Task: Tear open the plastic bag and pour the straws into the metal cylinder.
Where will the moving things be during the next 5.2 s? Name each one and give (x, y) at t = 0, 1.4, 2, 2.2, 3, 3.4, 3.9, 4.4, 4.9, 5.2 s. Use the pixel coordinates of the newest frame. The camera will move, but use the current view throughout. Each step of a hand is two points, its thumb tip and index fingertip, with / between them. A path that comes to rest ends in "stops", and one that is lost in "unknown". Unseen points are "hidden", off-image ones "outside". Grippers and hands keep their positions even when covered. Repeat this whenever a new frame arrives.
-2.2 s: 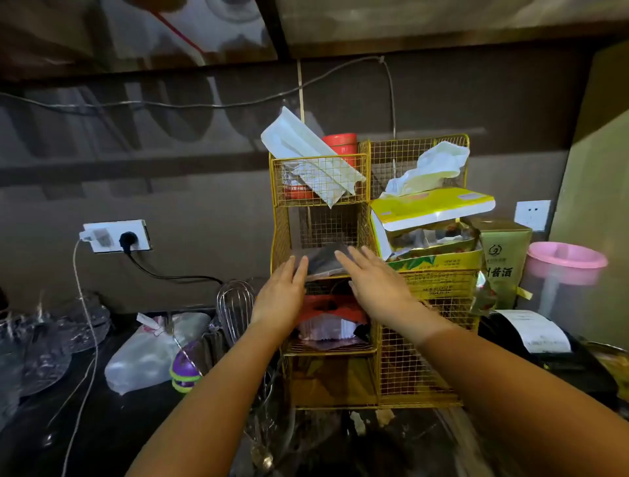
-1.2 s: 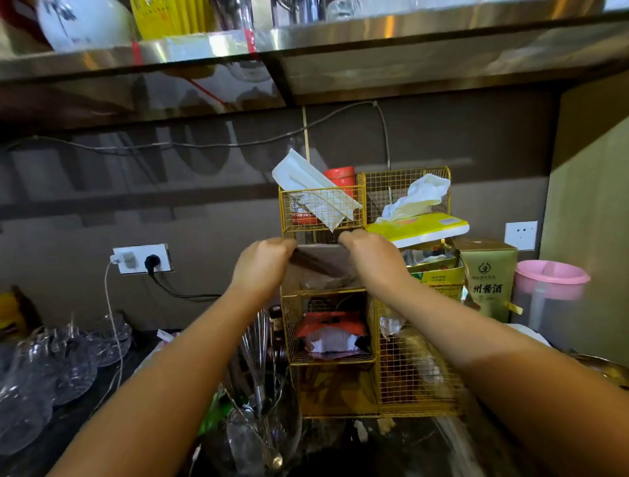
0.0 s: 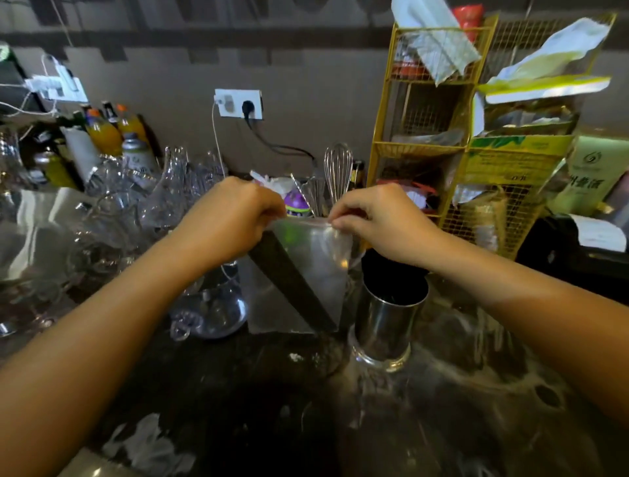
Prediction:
clear plastic zip bag: (297, 276) (319, 358) (321, 355) (318, 353) (322, 352) (328, 349) (332, 350) (329, 323) (327, 304) (319, 265)
bundle of black straws: (292, 280) hidden hidden hidden hidden hidden hidden (330, 294) (328, 303) (331, 281)
left hand: (269, 211)/(285, 208) (338, 307)/(331, 334) (331, 300)/(338, 333) (329, 298)/(336, 329) (324, 293)/(331, 323) (340, 291)/(345, 329) (339, 295)/(341, 329) (302, 294)/(294, 303) (289, 270)/(286, 278) (313, 227)/(330, 223)
right hand: (331, 219)/(326, 220) (316, 330)/(316, 340) (312, 324)/(320, 331) (313, 321)/(322, 328) (325, 306)/(323, 320) (325, 317)/(330, 326) (321, 313)/(336, 322) (355, 306)/(369, 314) (372, 295)/(384, 306) (379, 255)/(352, 259)

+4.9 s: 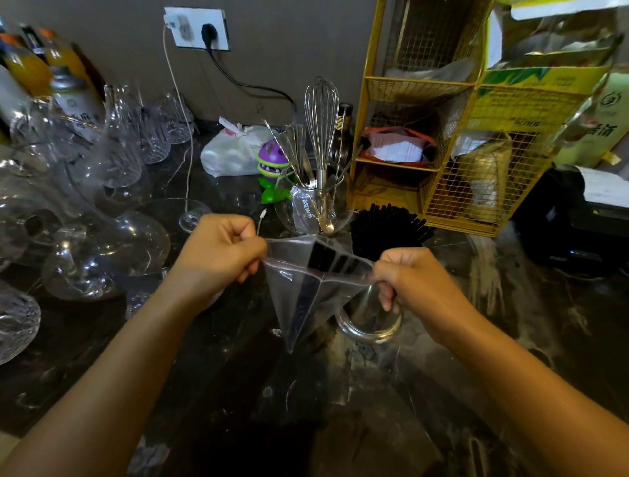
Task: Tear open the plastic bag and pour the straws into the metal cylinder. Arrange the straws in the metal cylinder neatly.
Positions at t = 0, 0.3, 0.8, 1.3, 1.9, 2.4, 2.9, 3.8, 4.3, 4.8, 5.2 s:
clear plastic zip bag: (310, 285) (298, 239) (379, 222) (408, 161) (419, 127) (423, 139) (436, 124) (448, 139) (461, 44) (302, 48) (254, 244)
bundle of black straws: (311, 283) (315, 261) (352, 234) (376, 166) (397, 134) (386, 198) (388, 207) (390, 241) stops
left hand: (263, 244)/(257, 257) (289, 190)/(311, 186) (429, 162)/(455, 148) (374, 151)/(401, 158) (391, 156)/(407, 134) (390, 180)/(410, 148) (386, 135)/(406, 113) (392, 112)/(409, 107) (374, 90)/(390, 84) (239, 85)/(249, 88) (218, 256)/(217, 250)
right hand: (363, 271)/(379, 286) (374, 226)/(340, 230) (384, 184)/(340, 178) (433, 150)/(405, 122) (415, 165)/(416, 141) (423, 172)/(423, 151) (438, 157)/(435, 151) (452, 155)/(445, 151) (460, 80)/(455, 68) (346, 106)/(341, 110) (291, 247)/(285, 271)

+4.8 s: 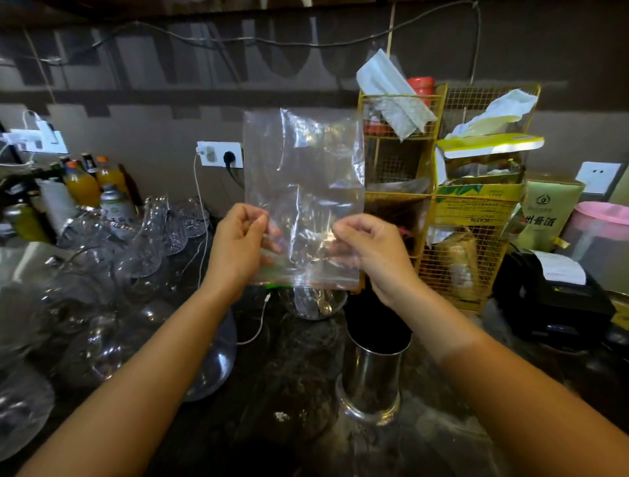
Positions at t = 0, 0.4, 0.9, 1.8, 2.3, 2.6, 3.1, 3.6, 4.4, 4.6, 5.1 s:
clear plastic zip bag: (304, 199) (260, 331) (279, 414) (293, 416) (305, 375) stops
few black straws: hidden (366, 277) (366, 277) (366, 277) (366, 277) (367, 282) (364, 282) (378, 259) (410, 215) (404, 202) (374, 221)
left hand: (261, 213)/(269, 217) (233, 337)/(231, 332) (252, 441)/(260, 400) (292, 384)/(288, 351) (347, 292)/(342, 273) (353, 279)/(353, 270) (366, 269)/(365, 256) (388, 236)/(391, 231) (414, 196)/(417, 205) (402, 243)/(406, 241) (372, 204)/(379, 199)
right hand: (333, 225)/(330, 229) (295, 328)/(290, 349) (306, 429)/(317, 386) (291, 398)/(307, 360) (378, 276)/(384, 246) (364, 277)/(369, 260) (358, 275)/(363, 282) (372, 247)/(375, 246) (428, 184)/(427, 185) (455, 184)/(452, 185) (404, 255)/(402, 254)

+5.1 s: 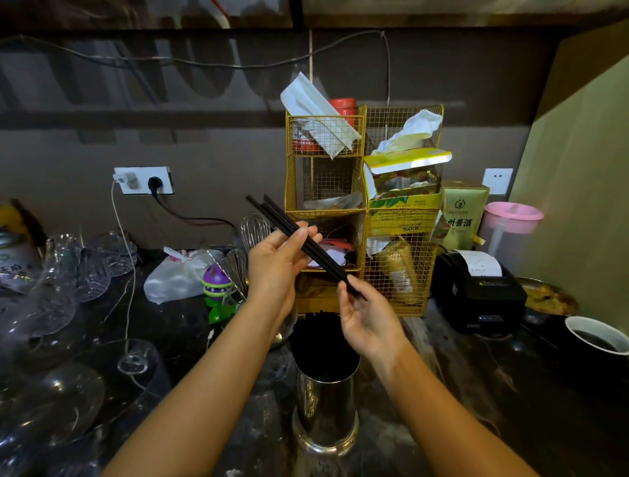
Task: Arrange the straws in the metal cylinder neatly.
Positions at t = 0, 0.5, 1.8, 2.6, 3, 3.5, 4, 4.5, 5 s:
few black straws: (307, 246) (331, 274) hidden hidden hidden hidden hidden hidden hidden
pair of black straws: hidden hidden hidden hidden hidden hidden (340, 329) (324, 223) (345, 274)
left hand: (304, 228)/(310, 223) (342, 276)/(349, 270) (322, 328)/(329, 314) (303, 341)/(309, 326) (326, 371)/(329, 347) (345, 364)/(333, 350) (346, 341)/(345, 343) (330, 224)/(336, 203) (345, 290)/(352, 284)
right hand: (342, 276)/(340, 275) (338, 228)/(349, 180) (333, 327)/(325, 309) (317, 355)/(314, 350) (332, 371)/(325, 360) (334, 357)/(330, 351) (336, 312)/(333, 307) (363, 208)/(356, 237) (334, 236)/(326, 233)

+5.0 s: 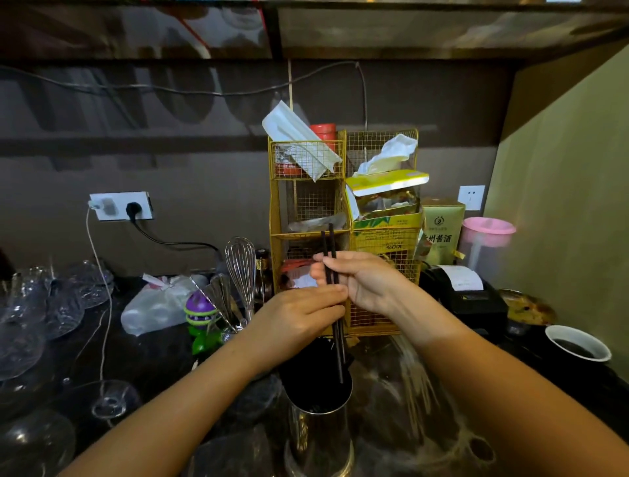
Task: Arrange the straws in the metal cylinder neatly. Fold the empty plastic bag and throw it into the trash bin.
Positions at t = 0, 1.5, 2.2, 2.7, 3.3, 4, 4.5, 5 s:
clear plastic zip bag: (231, 455) (231, 455) (231, 455) (231, 455) (231, 455) outside outside outside
pair of black straws: (334, 300) (326, 353) hidden hidden hidden hidden hidden hidden
left hand: (335, 316)/(342, 309) (333, 356)/(329, 350) (311, 342)/(309, 308) (228, 436)/(219, 380) outside outside outside outside
right hand: (321, 261)/(313, 259) (320, 339)/(314, 315) (306, 349)/(313, 307) (216, 453)/(225, 382) outside outside outside/(255, 456) outside

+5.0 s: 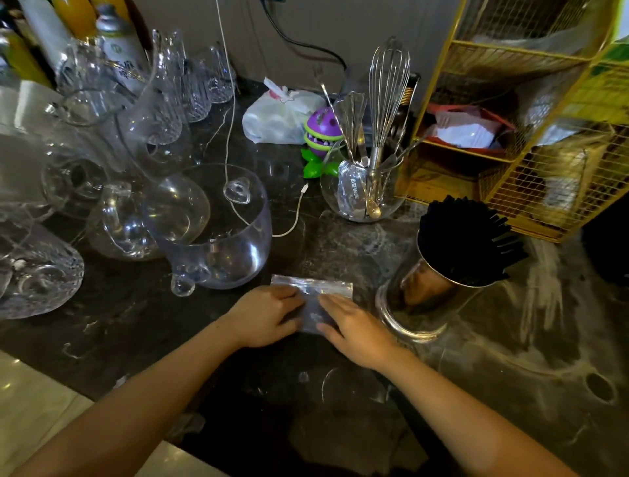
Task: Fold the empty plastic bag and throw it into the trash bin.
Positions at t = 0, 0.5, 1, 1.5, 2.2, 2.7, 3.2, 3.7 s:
clear plastic zip bag: (312, 303) (313, 300) (312, 305) (309, 319) (389, 375) outside outside outside
left hand: (302, 322)/(307, 297) (300, 322)/(304, 308) (301, 290)/(299, 293) (298, 307)/(303, 308) (375, 367)/(383, 369) outside outside outside
right hand: (317, 320)/(317, 290) (334, 325)/(327, 312) (331, 295)/(333, 299) (332, 315)/(334, 311) (432, 381)/(430, 372) outside outside outside

